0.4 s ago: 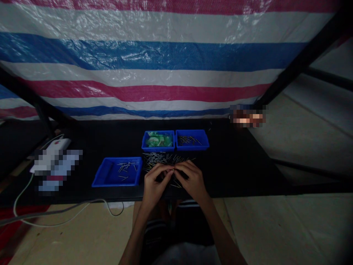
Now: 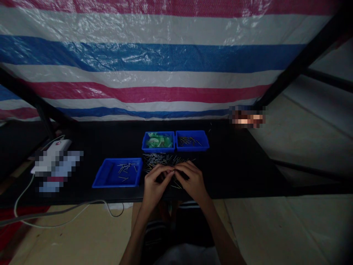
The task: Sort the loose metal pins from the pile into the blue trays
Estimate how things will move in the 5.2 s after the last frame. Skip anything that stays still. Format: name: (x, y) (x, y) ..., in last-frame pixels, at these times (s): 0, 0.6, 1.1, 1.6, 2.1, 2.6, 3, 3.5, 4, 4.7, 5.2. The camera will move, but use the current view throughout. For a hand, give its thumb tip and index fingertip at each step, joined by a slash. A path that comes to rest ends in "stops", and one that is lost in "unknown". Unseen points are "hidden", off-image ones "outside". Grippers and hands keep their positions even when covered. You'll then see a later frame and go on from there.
thin metal pin: (174, 170) (191, 140) hidden hidden hidden hidden hidden hidden hidden hidden hidden
thin metal pin: hidden hidden hidden hidden hidden hidden hidden (167, 160) (167, 167) stops
left hand: (173, 172)/(174, 169) (167, 168)/(170, 168) (166, 168)/(170, 169) (166, 167)/(170, 169) (166, 167)/(170, 168) (165, 166)/(170, 169) (165, 166)/(169, 169) (164, 166)/(167, 173) (168, 169)/(168, 167) stops
right hand: (176, 170)/(173, 170) (191, 143)/(191, 140) (176, 160)/(176, 157) (174, 161)/(173, 161) (172, 161)/(170, 162) (172, 162)/(170, 160) (173, 162)/(172, 161) (170, 160)/(169, 161) (170, 168)/(169, 167) stops

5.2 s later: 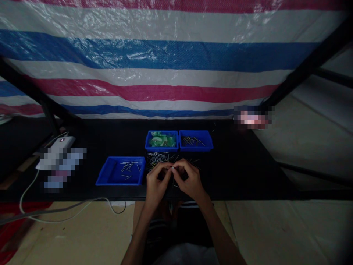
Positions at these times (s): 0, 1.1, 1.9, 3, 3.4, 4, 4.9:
pile of loose metal pins: (167, 158) (167, 158) (167, 158) (178, 167) stops
thin metal pin: (172, 168) (144, 158) hidden hidden hidden hidden hidden
left hand: (171, 169)/(173, 167) (167, 166)/(168, 166) (162, 170)/(165, 181) (141, 182)/(139, 176) (139, 180)/(137, 174) stops
right hand: (174, 170)/(173, 168) (147, 161)/(144, 160) (161, 161)/(160, 158) (154, 165)/(147, 158) (148, 169)/(143, 159) (147, 173)/(143, 164) (146, 175)/(147, 167)

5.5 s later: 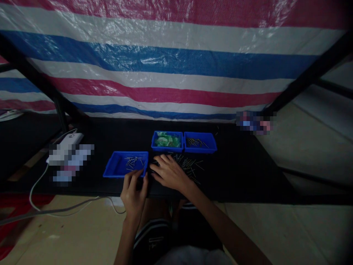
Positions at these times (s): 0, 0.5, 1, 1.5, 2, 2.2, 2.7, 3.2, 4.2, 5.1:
blue plastic tray with a few silver pins: (126, 165) (127, 165) (129, 163) (129, 164) (129, 164) (129, 163) (128, 164) (125, 165) (121, 167) (142, 161)
left hand: (146, 175)/(144, 171) (146, 175)/(145, 171) (148, 175)/(147, 171) (148, 175)/(147, 171) (148, 175)/(146, 171) (148, 174)/(146, 170) (147, 174)/(145, 170) (145, 175)/(143, 171) (142, 175)/(139, 171) (160, 173)/(158, 168)
right hand: (153, 174)/(152, 168) (159, 174)/(157, 167) (158, 173)/(160, 165) (156, 168)/(161, 162) (158, 165)/(161, 160) (158, 165)/(161, 159) (154, 162)/(151, 154) (153, 161)/(151, 157) (152, 159)/(151, 158) (201, 161)/(201, 163)

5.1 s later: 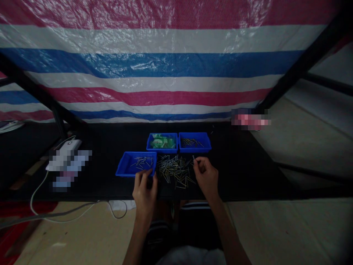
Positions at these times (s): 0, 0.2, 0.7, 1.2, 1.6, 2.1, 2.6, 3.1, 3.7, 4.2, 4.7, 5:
thin metal pin: (194, 158) (191, 159) (193, 158) (193, 159) (193, 159) (194, 158) (181, 165) (180, 166) (180, 167) (179, 167) (163, 157) hidden
left hand: (155, 175)/(153, 170) (155, 175)/(153, 170) (154, 175)/(153, 170) (154, 176)/(152, 170) (153, 176)/(152, 171) (153, 182)/(151, 176) (179, 168)/(180, 166) (179, 169)/(179, 168) (180, 170)/(179, 171) (176, 170)/(174, 166) (182, 166)/(185, 167) (175, 168)/(179, 170)
right hand: (195, 161)/(195, 163) (193, 162)/(193, 163) (194, 162)/(194, 163) (195, 162)/(195, 164) (194, 162)/(195, 164) (195, 162)/(196, 163) (182, 168)/(181, 167) (181, 170)/(178, 168) (182, 171)/(178, 169) (183, 170)/(180, 170) (169, 159)/(163, 157) (195, 166)/(193, 164)

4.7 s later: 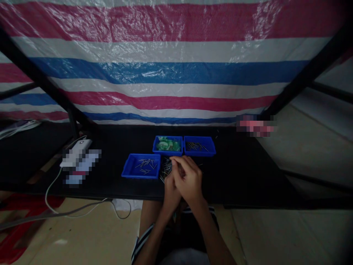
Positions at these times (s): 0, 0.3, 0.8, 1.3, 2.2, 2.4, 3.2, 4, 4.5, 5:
thin metal pin: hidden hidden hidden (187, 185) (184, 167) (184, 167) (195, 152) hidden hidden hidden
thin metal pin: hidden hidden hidden hidden hidden hidden hidden (194, 182) (190, 170) (187, 168)
left hand: (187, 169)/(189, 170) (180, 170)/(184, 172) (183, 168)/(186, 170) (181, 167)/(185, 170) (184, 169)/(186, 168) (184, 170)/(186, 168) (184, 168)/(186, 168) (181, 166)/(184, 168) (185, 169)/(187, 167) (185, 171)/(187, 168)
right hand: (174, 161)/(169, 159) (199, 169)/(197, 167) (198, 188)/(197, 185) (190, 185)/(189, 184) (187, 169)/(185, 167) (188, 169)/(185, 168) (196, 155)/(194, 153) (198, 182)/(197, 182) (193, 172)/(193, 173) (187, 171)/(186, 170)

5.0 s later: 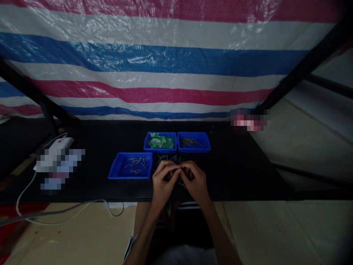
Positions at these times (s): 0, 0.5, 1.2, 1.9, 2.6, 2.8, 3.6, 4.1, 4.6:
thin metal pin: (181, 167) (181, 168) (182, 168) (191, 141) hidden hidden hidden hidden hidden
thin metal pin: hidden hidden hidden hidden (191, 165) (182, 164) (183, 168) stops
right hand: (182, 170)/(180, 169) (183, 170)/(180, 169) (183, 171)/(181, 170) (196, 144)/(195, 142) (194, 167)/(194, 166) (185, 167)/(185, 166) (182, 171)/(176, 170) (182, 171)/(177, 168) (183, 171)/(179, 168)

